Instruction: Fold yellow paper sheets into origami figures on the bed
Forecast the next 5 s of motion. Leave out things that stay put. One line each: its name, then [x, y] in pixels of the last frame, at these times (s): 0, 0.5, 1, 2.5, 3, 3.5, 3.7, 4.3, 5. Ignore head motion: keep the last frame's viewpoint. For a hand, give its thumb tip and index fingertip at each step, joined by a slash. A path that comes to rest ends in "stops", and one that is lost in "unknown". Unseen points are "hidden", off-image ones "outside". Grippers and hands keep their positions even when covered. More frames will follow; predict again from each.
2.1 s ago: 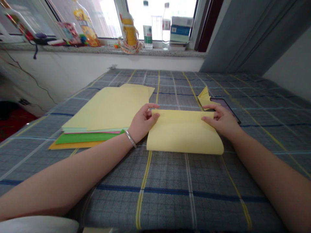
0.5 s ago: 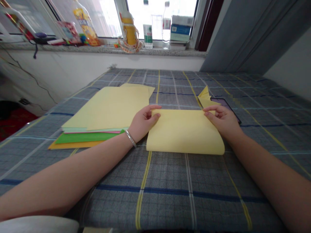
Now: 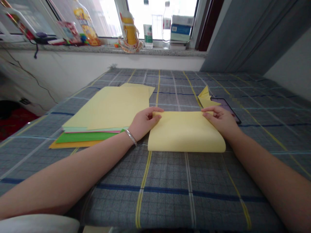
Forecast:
yellow paper sheet: [185, 132] [184, 133] [182, 123] [185, 125] [185, 126] [186, 126] [186, 125] [184, 127] [183, 127]
left hand: [162, 117]/[163, 113] [159, 118]/[161, 118] [161, 111]/[163, 111] [183, 129]/[177, 114] [185, 135]/[178, 115] [186, 139]/[183, 117] [187, 140]/[183, 117] [186, 140]/[182, 117] [173, 143]/[179, 121]
right hand: [201, 115]/[200, 113] [199, 120]/[196, 118] [196, 112]/[195, 113] [196, 113]/[195, 112] [196, 112]/[195, 113] [197, 112]/[195, 112] [198, 113]/[196, 110] [184, 140]/[180, 123] [195, 142]/[186, 119]

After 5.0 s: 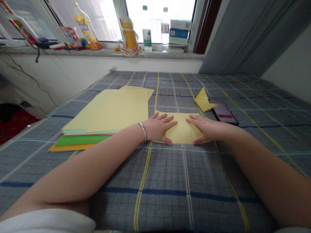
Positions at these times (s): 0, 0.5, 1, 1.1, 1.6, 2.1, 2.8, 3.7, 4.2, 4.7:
yellow paper sheet: [181, 129] [181, 128] [180, 128] [179, 128] [179, 123] [179, 117] [180, 115] [179, 116] stops
left hand: [172, 145]/[177, 123] [158, 144]/[169, 122] [154, 144]/[167, 122] [156, 144]/[166, 121] [177, 145]/[179, 135] [181, 132]/[176, 131] [175, 124]/[172, 125] [171, 125]/[171, 126] [179, 135]/[176, 133] [178, 133]/[175, 132]
right hand: [194, 144]/[185, 121] [203, 143]/[194, 122] [204, 143]/[190, 127] [205, 143]/[187, 129] [186, 144]/[181, 137] [184, 130]/[186, 133] [195, 125]/[195, 127] [198, 123]/[198, 122] [182, 135]/[184, 135] [182, 135]/[185, 137]

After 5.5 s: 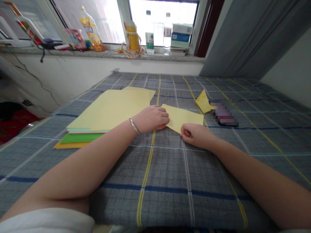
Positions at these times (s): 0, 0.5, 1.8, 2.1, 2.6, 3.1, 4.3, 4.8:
yellow paper sheet: [180, 119] [178, 119] [178, 121] [179, 122] [179, 121] [176, 120] [192, 116] [184, 129]
left hand: [167, 124]/[162, 124] [158, 124]/[154, 125] [154, 115]/[154, 113] [158, 121]/[154, 121] [156, 122]/[154, 122] [161, 115]/[160, 110] [174, 130]/[181, 127] [176, 124]/[174, 121]
right hand: [184, 136]/[186, 137] [184, 136]/[186, 137] [199, 141]/[191, 129] [207, 140]/[196, 127] [201, 126]/[193, 126] [190, 125]/[191, 126] [203, 112]/[205, 114] [190, 122]/[193, 124]

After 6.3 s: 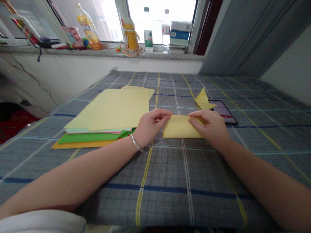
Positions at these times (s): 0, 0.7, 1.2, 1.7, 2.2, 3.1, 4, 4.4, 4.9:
yellow paper sheet: [182, 127] [176, 123] [178, 130] [179, 128] [179, 128] stops
left hand: [170, 117]/[172, 115] [161, 108]/[159, 107] [161, 119]/[164, 118] [161, 118]/[165, 118] [162, 119]/[167, 119] [170, 122]/[169, 123] [164, 122]/[164, 117] [165, 121]/[164, 119] [164, 116]/[166, 114]

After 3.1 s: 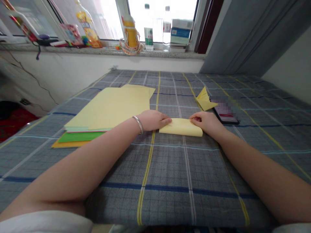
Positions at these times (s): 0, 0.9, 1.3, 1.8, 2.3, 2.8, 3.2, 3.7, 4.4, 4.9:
left hand: [171, 121]/[170, 122] [165, 121]/[164, 116] [166, 120]/[165, 118] [165, 115]/[167, 113] [166, 115]/[167, 114] [165, 117]/[166, 118] [165, 117]/[169, 118] [169, 122]/[177, 123] [177, 127]/[173, 126] [179, 133]/[173, 126]
right hand: [192, 121]/[189, 121] [194, 118]/[191, 117] [194, 118]/[191, 118] [194, 116]/[193, 115] [189, 121]/[187, 116] [190, 121]/[189, 118] [191, 121]/[187, 118] [190, 120]/[183, 122] [178, 133]/[180, 122] [179, 136]/[180, 119]

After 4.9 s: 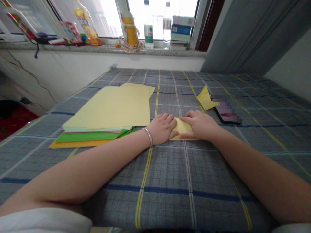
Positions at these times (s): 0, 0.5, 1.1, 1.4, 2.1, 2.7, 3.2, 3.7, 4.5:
yellow paper sheet: [181, 128] [181, 129] [181, 129] [180, 129] [180, 129] [180, 129] [179, 124] [181, 119] [185, 123]
left hand: [180, 133]/[173, 125] [181, 139]/[179, 121] [179, 141]/[181, 122] [172, 142]/[179, 124] [163, 141]/[172, 123] [158, 137]/[170, 123] [169, 126]/[175, 120] [174, 114]/[171, 115] [183, 123]/[180, 126]
right hand: [179, 136]/[180, 119] [180, 140]/[180, 119] [185, 140]/[182, 118] [188, 140]/[185, 118] [195, 141]/[191, 118] [199, 141]/[191, 120] [184, 133]/[183, 130] [190, 123]/[190, 126] [186, 125]/[184, 127]

